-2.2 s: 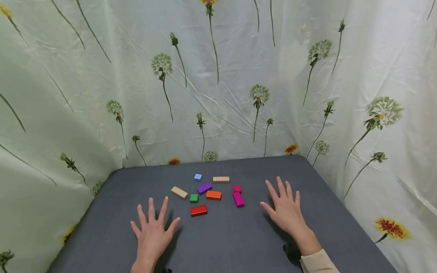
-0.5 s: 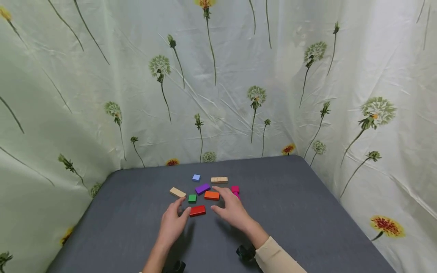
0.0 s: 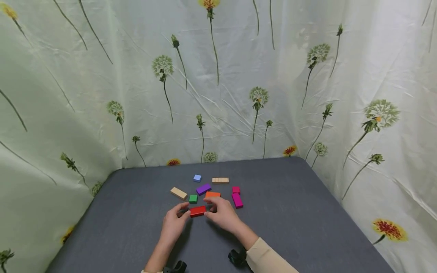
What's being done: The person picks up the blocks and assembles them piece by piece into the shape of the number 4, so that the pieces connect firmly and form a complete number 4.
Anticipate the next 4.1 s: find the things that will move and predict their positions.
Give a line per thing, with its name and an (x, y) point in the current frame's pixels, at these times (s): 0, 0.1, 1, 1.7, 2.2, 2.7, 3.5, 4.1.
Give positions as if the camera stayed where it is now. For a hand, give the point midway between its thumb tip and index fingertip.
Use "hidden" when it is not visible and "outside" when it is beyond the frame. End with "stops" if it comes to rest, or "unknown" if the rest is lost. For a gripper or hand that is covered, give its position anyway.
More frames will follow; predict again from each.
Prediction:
red rectangular block: (198, 212) (198, 212) (201, 213) (201, 213) (205, 213) (212, 217) (215, 220) (215, 220)
left hand: (187, 209) (187, 210) (192, 216) (193, 218) (199, 221) (207, 224) (211, 228) (211, 229)
right hand: (201, 208) (201, 209) (204, 213) (204, 212) (205, 208) (209, 209) (211, 215) (211, 216)

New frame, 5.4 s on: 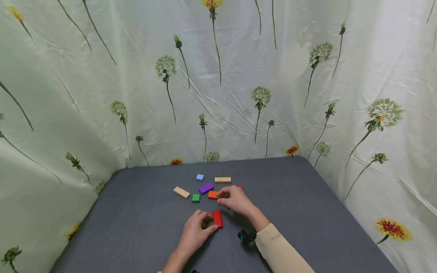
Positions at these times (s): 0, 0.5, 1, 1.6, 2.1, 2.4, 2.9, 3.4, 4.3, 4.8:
orange rectangular block: (214, 195) (214, 195) (215, 195) (215, 196) (215, 194) (215, 195) (216, 196) (216, 199) (216, 203) (216, 205)
right hand: (215, 200) (216, 194) (216, 196) (217, 199) (217, 195) (216, 193) (215, 189) (215, 192) (212, 202) (216, 207)

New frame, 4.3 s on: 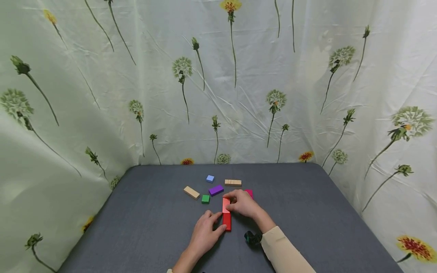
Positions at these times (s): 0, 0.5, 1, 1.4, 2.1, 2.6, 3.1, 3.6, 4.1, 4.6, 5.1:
right hand: (222, 204) (226, 209) (226, 209) (226, 209) (226, 209) (229, 198) (239, 188) (243, 192) stops

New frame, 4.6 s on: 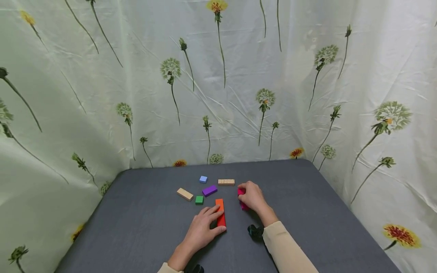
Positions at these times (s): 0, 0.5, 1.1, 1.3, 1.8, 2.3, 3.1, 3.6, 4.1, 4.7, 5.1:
small pink square block: (241, 192) (241, 192) (239, 189) (237, 189) (230, 190) (224, 191) (219, 195) stops
right hand: (237, 193) (237, 193) (234, 191) (232, 190) (226, 191) (219, 192) (214, 196) (214, 196) (214, 196) (214, 197) (217, 194)

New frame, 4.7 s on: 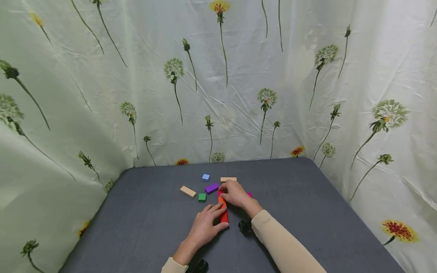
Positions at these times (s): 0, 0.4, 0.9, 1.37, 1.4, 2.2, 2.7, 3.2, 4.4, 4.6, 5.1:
right hand: (217, 194) (220, 191) (227, 190) (236, 192) (237, 193) (241, 200) (241, 200) (242, 200) (244, 196) (244, 197) (238, 197)

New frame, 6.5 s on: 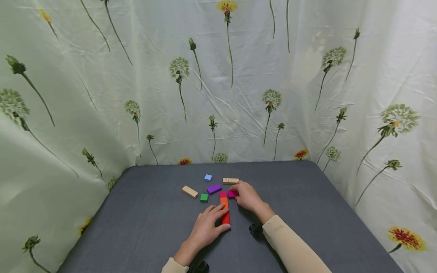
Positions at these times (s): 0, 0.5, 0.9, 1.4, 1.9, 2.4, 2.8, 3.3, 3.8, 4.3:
right hand: (231, 195) (230, 195) (230, 195) (230, 195) (233, 189) (236, 182) (237, 181) (235, 181) (234, 183) (239, 183)

